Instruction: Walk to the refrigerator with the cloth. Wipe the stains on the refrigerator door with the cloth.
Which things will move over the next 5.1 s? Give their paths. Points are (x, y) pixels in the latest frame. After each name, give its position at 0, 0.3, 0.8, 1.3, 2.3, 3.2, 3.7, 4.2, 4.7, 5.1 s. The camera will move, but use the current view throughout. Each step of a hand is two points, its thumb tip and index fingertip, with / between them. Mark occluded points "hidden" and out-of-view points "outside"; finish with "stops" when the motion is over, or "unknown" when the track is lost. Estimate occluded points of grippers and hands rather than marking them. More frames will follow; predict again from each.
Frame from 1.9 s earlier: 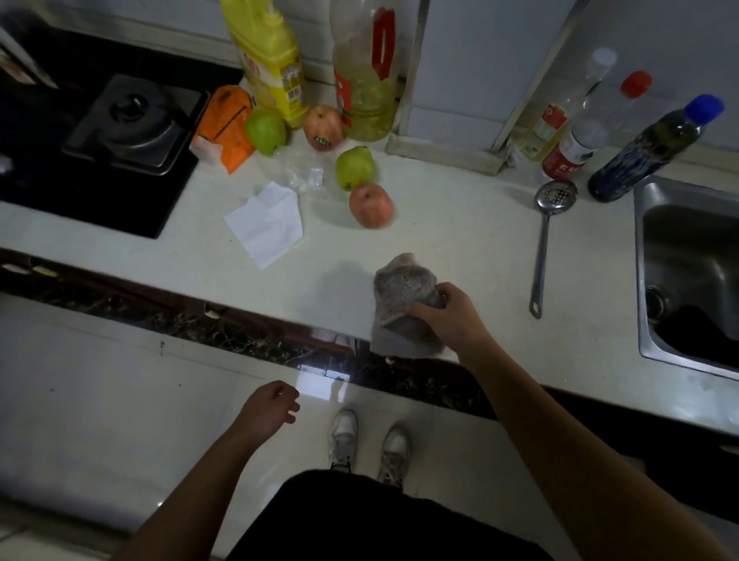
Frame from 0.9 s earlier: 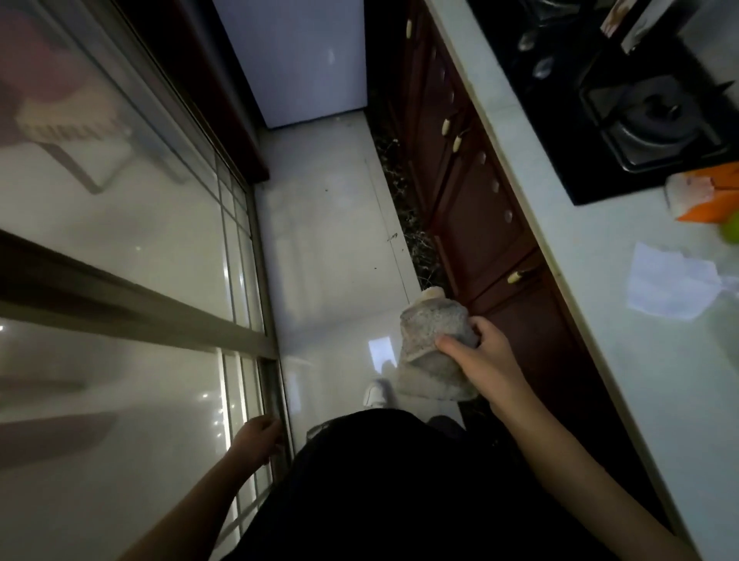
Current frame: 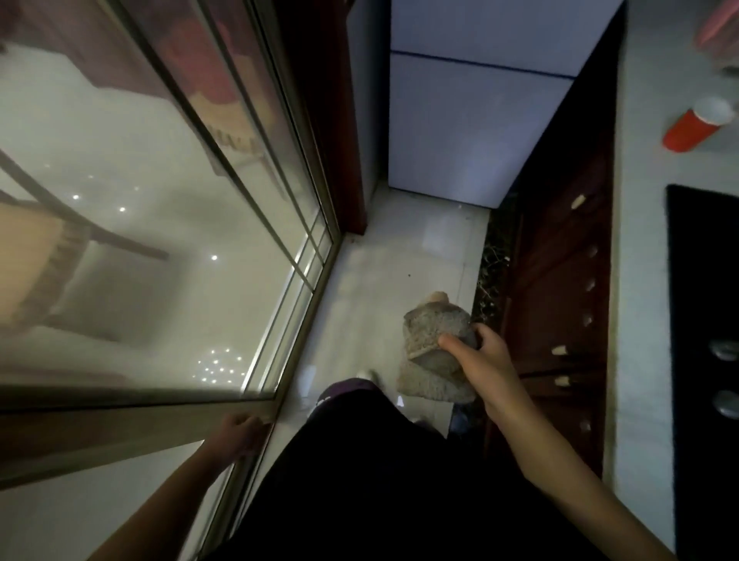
gray cleaning cloth: (436, 349) (447, 249) (487, 147) (474, 70) outside outside outside outside outside hidden
left hand: (251, 430)/(256, 441) (293, 327)/(297, 333) (387, 151)/(386, 158) (358, 156)/(363, 157) outside outside outside outside outside outside
right hand: (438, 334)/(446, 332) (448, 238)/(456, 239) (492, 135)/(498, 140) (477, 55)/(480, 62) unknown

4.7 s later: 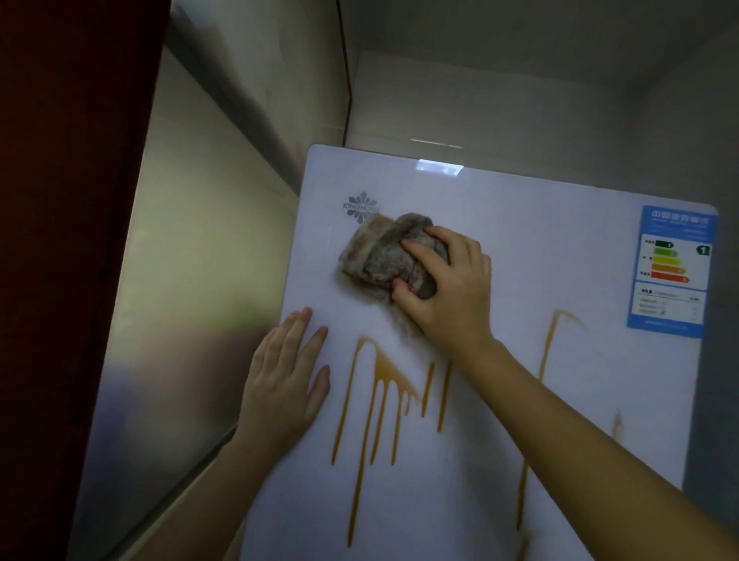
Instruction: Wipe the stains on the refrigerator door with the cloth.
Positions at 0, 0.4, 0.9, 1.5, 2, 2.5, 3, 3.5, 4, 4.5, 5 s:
gray cleaning cloth: (390, 260) (386, 217) (360, 191) (394, 265) (405, 264) (385, 337) (397, 380) (446, 327) (465, 316) (484, 312) (523, 348)
left hand: (322, 363)/(315, 323) (322, 364)/(315, 324) (322, 364)/(316, 324) (321, 364)/(316, 324) (322, 365)/(315, 323) (324, 365)/(317, 323) (322, 365)/(316, 324) (322, 364)/(316, 323) (322, 366)/(316, 324) (350, 359)/(343, 316) (428, 343)/(421, 302)
right hand: (399, 278)/(409, 241) (396, 235)/(406, 195) (365, 213)/(379, 172) (410, 279)/(416, 238) (420, 276)/(424, 235) (408, 345)/(398, 306) (417, 388)/(406, 352) (462, 343)/(465, 301) (488, 338)/(489, 291) (503, 330)/(512, 289) (539, 371)/(548, 325)

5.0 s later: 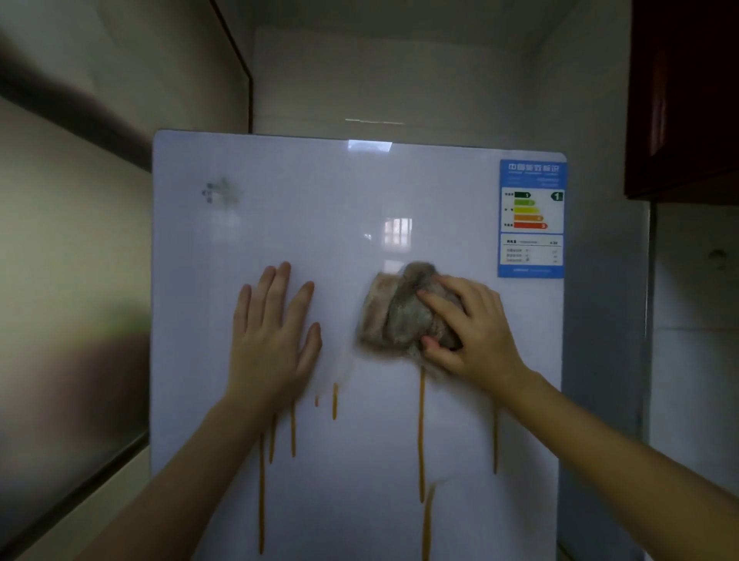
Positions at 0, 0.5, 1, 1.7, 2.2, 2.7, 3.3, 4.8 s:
gray cleaning cloth: (405, 312) (407, 281) (462, 310) (457, 334) (427, 397) (427, 443) (454, 429) (444, 462)
right hand: (421, 332)/(425, 287) (423, 303)/(426, 261) (476, 328)/(482, 282) (469, 350)/(478, 306) (444, 407)/(441, 365) (439, 459)/(443, 418) (455, 447)/(483, 410) (453, 480)/(460, 438)

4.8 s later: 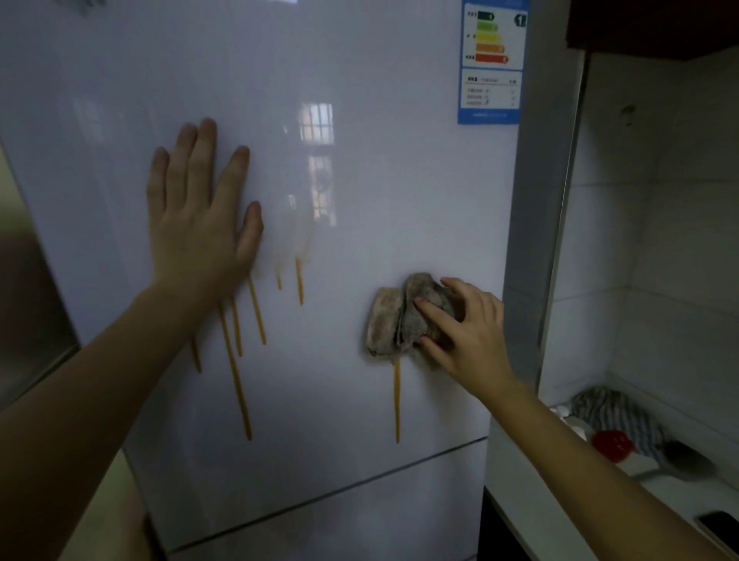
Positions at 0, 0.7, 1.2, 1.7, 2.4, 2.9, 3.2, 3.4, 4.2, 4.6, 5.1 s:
gray cleaning cloth: (410, 317) (417, 312) (415, 311) (409, 334) (413, 294) (415, 362) (427, 281) (425, 358) (456, 346) (458, 307) (398, 252)
right hand: (418, 330)/(423, 294) (431, 312)/(436, 289) (414, 308)/(436, 283) (400, 333)/(407, 301) (409, 288)/(422, 258) (407, 355)/(421, 327) (429, 275)/(444, 245) (422, 353)/(436, 323) (452, 343)/(465, 311) (457, 301)/(468, 271) (390, 246)/(393, 209)

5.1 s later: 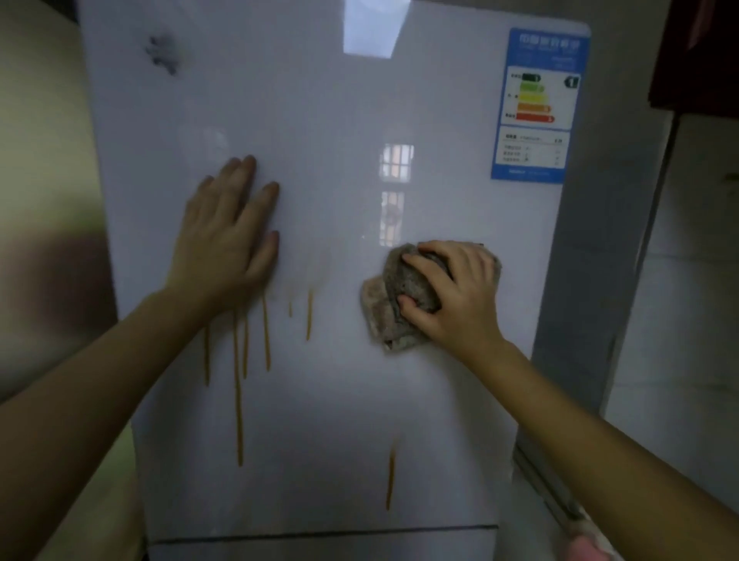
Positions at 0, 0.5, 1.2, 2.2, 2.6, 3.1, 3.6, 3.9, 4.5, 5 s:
gray cleaning cloth: (410, 295) (260, 163) (288, 201) (209, 322) (271, 349) (265, 353) (267, 361) (261, 392) (186, 371) (238, 409)
left hand: (270, 227)/(262, 181) (173, 283)/(151, 245) (172, 329)/(147, 282) (170, 390)/(153, 351) (176, 390)/(158, 354) (178, 395)/(157, 357) (181, 416)/(159, 374) (183, 468)/(168, 429) (193, 471)/(171, 431) (194, 471)/(170, 433)
right hand: (402, 288)/(411, 252) (252, 155)/(264, 130) (289, 200)/(290, 159) (213, 323)/(207, 289) (274, 347)/(273, 317) (268, 349)/(269, 319) (269, 360)/(270, 328) (261, 399)/(266, 361) (185, 381)/(191, 337) (240, 412)/(241, 375)

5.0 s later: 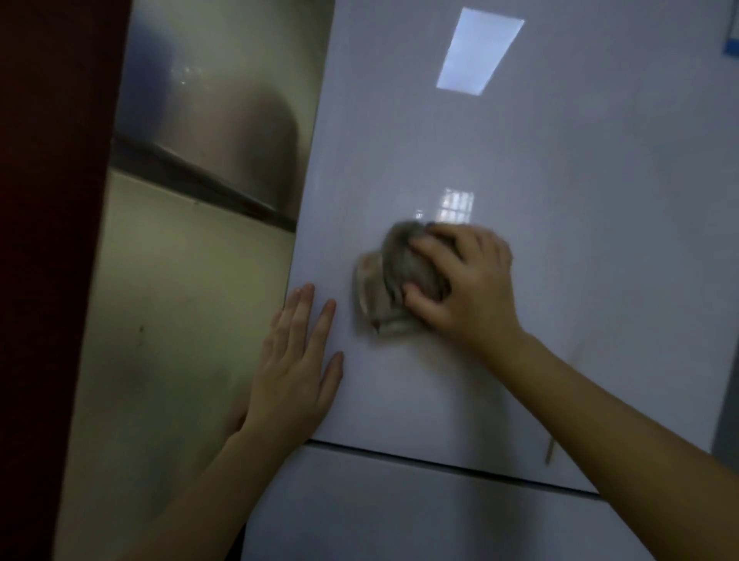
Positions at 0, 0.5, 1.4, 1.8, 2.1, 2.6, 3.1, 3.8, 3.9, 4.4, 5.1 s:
gray cleaning cloth: (405, 279) (406, 359) (407, 364) (381, 327) (351, 342) (313, 310) (408, 420) (451, 449) (458, 447) (531, 411) (550, 357)
left hand: (338, 350)/(325, 298) (337, 351)/(324, 298) (334, 403)/(322, 356) (317, 436)/(307, 393) (318, 437)/(308, 391) (315, 435)/(308, 394) (315, 431)/(308, 394) (388, 438)/(379, 396) (388, 435)/(380, 393) (399, 422)/(387, 384) (450, 359)/(443, 321)
right hand: (408, 280)/(417, 238) (409, 368)/(417, 322) (406, 378)/(422, 333) (376, 337)/(398, 298) (348, 354)/(361, 308) (318, 324)/(329, 276) (420, 437)/(430, 392) (460, 467)/(475, 419) (468, 463)/(482, 417) (536, 427)/(559, 387) (550, 369)/(579, 334)

